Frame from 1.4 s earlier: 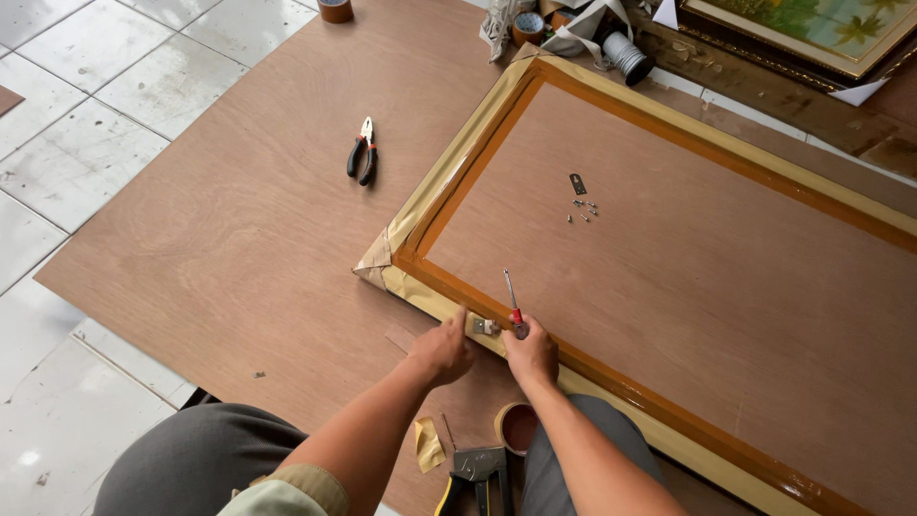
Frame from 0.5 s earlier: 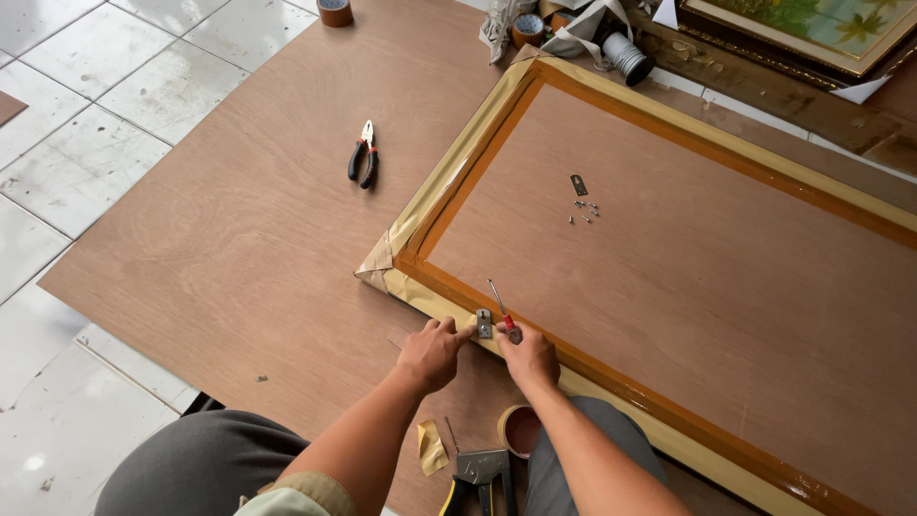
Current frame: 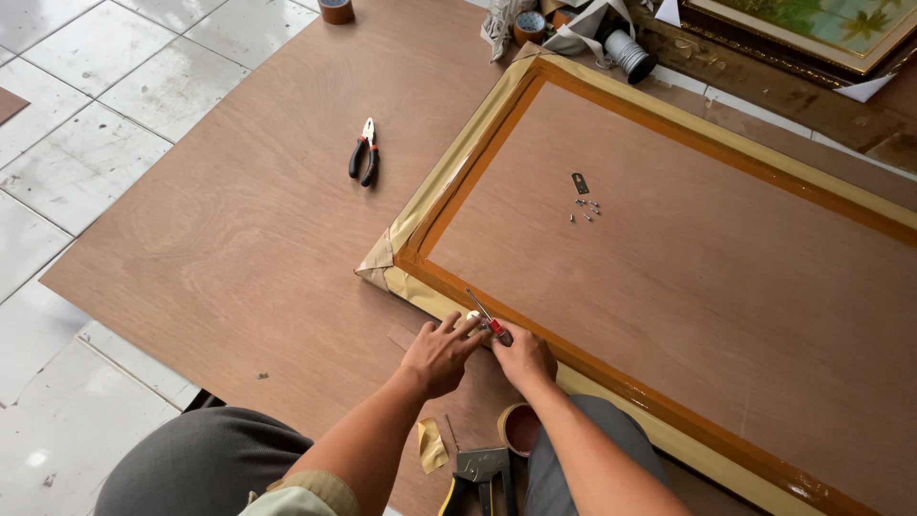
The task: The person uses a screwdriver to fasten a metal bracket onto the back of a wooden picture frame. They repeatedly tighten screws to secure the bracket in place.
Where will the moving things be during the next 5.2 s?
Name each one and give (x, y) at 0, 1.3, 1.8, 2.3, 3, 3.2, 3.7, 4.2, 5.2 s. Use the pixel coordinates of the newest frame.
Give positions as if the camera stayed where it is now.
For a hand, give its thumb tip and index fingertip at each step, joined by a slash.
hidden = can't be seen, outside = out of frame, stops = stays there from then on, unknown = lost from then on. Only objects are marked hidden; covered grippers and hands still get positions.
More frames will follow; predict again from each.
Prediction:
red-handled screwdriver: (494, 325) (512, 315) (512, 313) (502, 317) (504, 306) (505, 304) (503, 303) (504, 301) (490, 307)
left hand: (454, 360)/(485, 337) (475, 377)/(488, 340) (475, 379)/(488, 341) (479, 378)/(488, 339) (477, 327)/(470, 337) (478, 326)/(471, 334) (475, 316)/(474, 329) (477, 311)/(479, 326) (480, 314)/(470, 325)
right hand: (496, 342)/(494, 322) (523, 316)/(523, 317) (523, 312)/(524, 315) (505, 305)/(519, 304) (532, 293)/(506, 300) (533, 294)/(507, 298) (526, 293)/(506, 300) (528, 290)/(506, 295) (492, 298)/(501, 283)

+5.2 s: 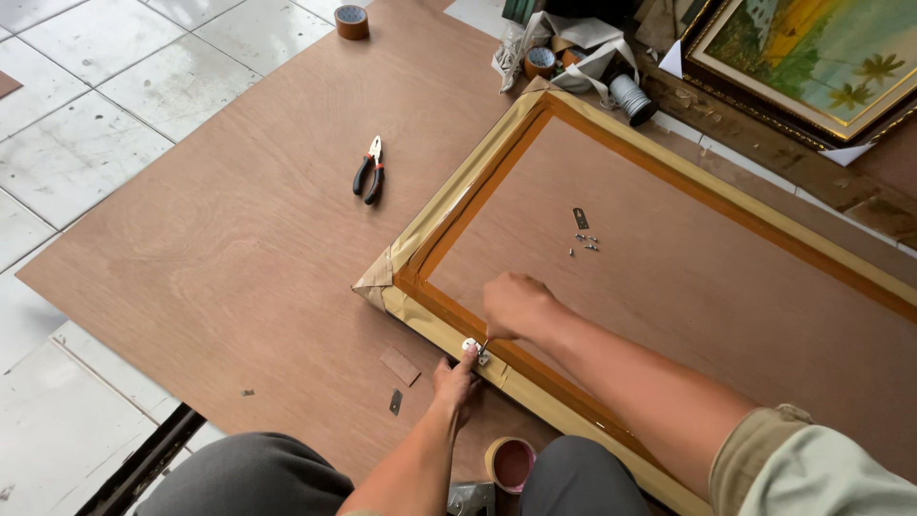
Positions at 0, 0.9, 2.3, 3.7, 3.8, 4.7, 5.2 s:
red-handled screwdriver: (487, 338) (498, 340) (495, 341) (500, 337) (501, 340) (505, 346) (496, 338)
right hand: (490, 330)/(500, 314) (509, 335)/(517, 328) (501, 330)/(514, 342) (506, 342)/(512, 334) (508, 337)/(512, 337) (512, 340)/(527, 347) (509, 337)/(509, 336)

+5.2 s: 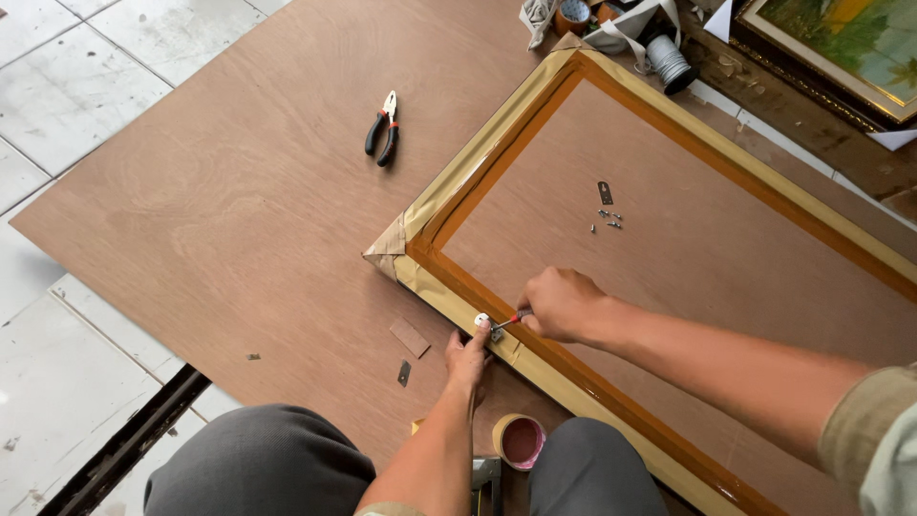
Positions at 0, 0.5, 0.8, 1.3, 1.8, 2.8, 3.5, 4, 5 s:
left hand: (493, 317)/(476, 322) (489, 322)/(474, 325) (493, 317)/(478, 322) (491, 320)/(476, 324) (489, 322)/(472, 324) (508, 329)/(484, 321) (506, 325)/(485, 320) (506, 323)/(486, 316) (477, 319)/(474, 319)
right hand: (528, 319)/(528, 317) (549, 315)/(532, 310) (525, 316)/(532, 311) (544, 303)/(530, 302) (541, 320)/(546, 326) (508, 328)/(515, 326) (508, 327)/(515, 325) (507, 325)/(513, 326) (513, 335)/(510, 325)

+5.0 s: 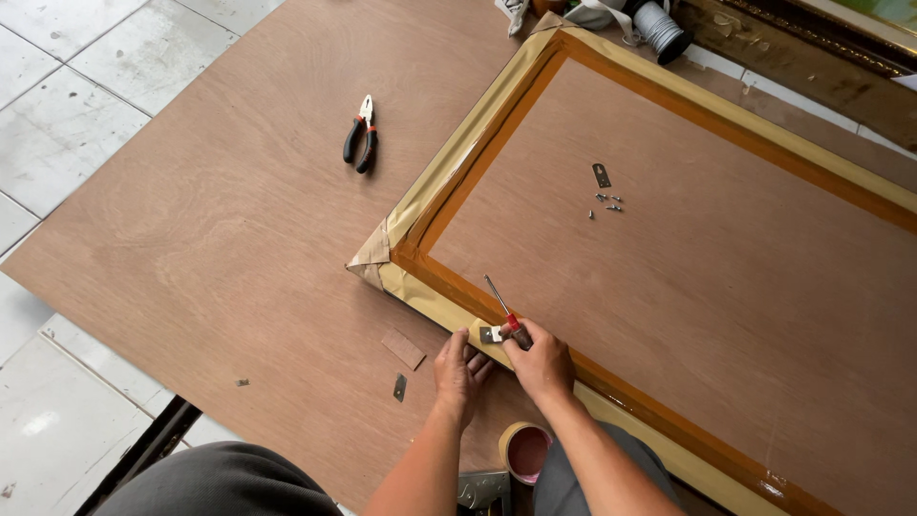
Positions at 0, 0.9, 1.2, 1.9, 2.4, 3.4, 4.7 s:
red-handled screwdriver: (512, 321) (505, 313) (492, 319) (497, 306) (516, 308) (501, 312) (591, 207)
left hand: (470, 326)/(470, 325) (498, 334)/(478, 326) (487, 336)/(477, 329) (485, 335)/(474, 327) (491, 324)/(471, 346) (491, 347)/(479, 359) (573, 302)/(573, 284)
right hand: (508, 341)/(505, 329) (499, 337)/(505, 313) (494, 335)/(497, 312) (492, 333)/(496, 304) (509, 335)/(518, 310) (501, 338)/(503, 307) (586, 216)/(594, 205)

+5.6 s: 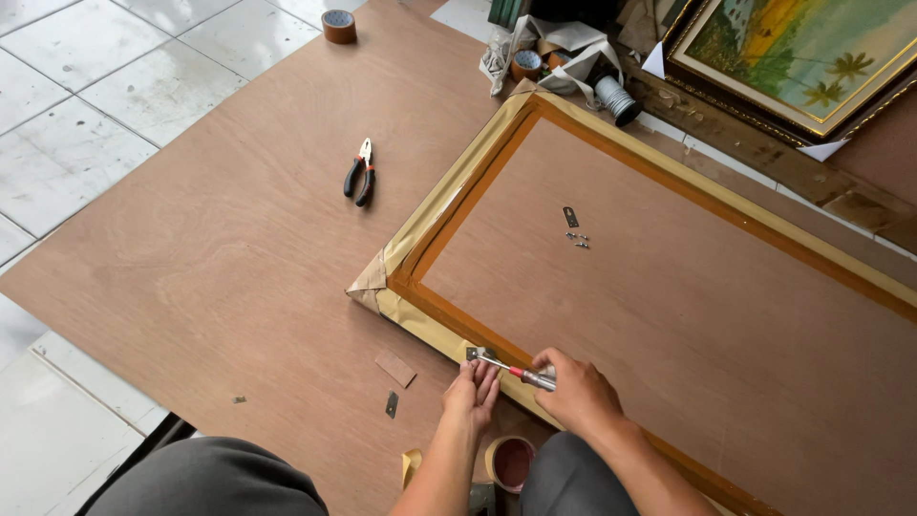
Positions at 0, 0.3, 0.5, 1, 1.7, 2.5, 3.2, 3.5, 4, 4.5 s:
red-handled screwdriver: (517, 373) (520, 371) (520, 363) (518, 354) (517, 357) (527, 360) (535, 355) (534, 358) (516, 347) (505, 343)
left hand: (466, 360)/(479, 361) (465, 362)/(476, 365) (461, 362)/(457, 348) (488, 393)/(459, 359) (485, 397)/(464, 352) (473, 346)/(484, 345) (486, 347)/(492, 344) (489, 349)/(496, 350) stops
right hand: (540, 393)/(537, 372) (537, 384)/(537, 377) (537, 376)/(537, 375) (537, 368)/(533, 362) (537, 366)/(528, 360) (552, 373)/(544, 354) (559, 368)/(555, 353) (565, 375)/(557, 353) (545, 353)/(531, 340) (534, 347)/(522, 341)

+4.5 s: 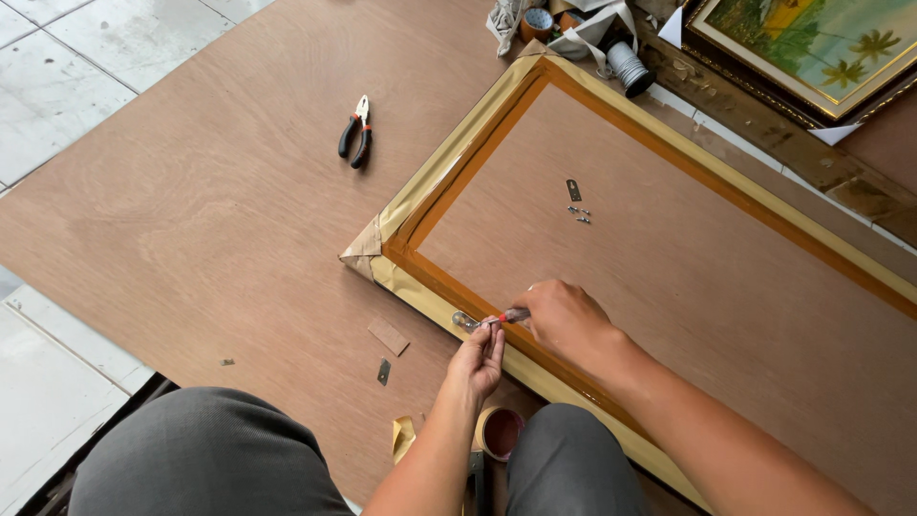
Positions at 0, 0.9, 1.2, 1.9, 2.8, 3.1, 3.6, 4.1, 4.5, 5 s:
red-handled screwdriver: (503, 317) (492, 301) (490, 298) (501, 293) (496, 282) (500, 281) (486, 290) (497, 281) (494, 304) (492, 301)
left hand: (490, 324)/(487, 319) (422, 344)/(441, 315) (441, 362)/(474, 331) (446, 334)/(462, 304) (460, 313)/(466, 309) stops
right hand: (533, 321)/(520, 315) (499, 299)/(499, 297) (489, 281)/(520, 280) (516, 289)/(499, 269) (510, 290)/(502, 301) (504, 290)/(500, 304) (486, 280)/(508, 281) (517, 290)/(507, 306) (499, 301)/(523, 298) (512, 292)/(506, 305)

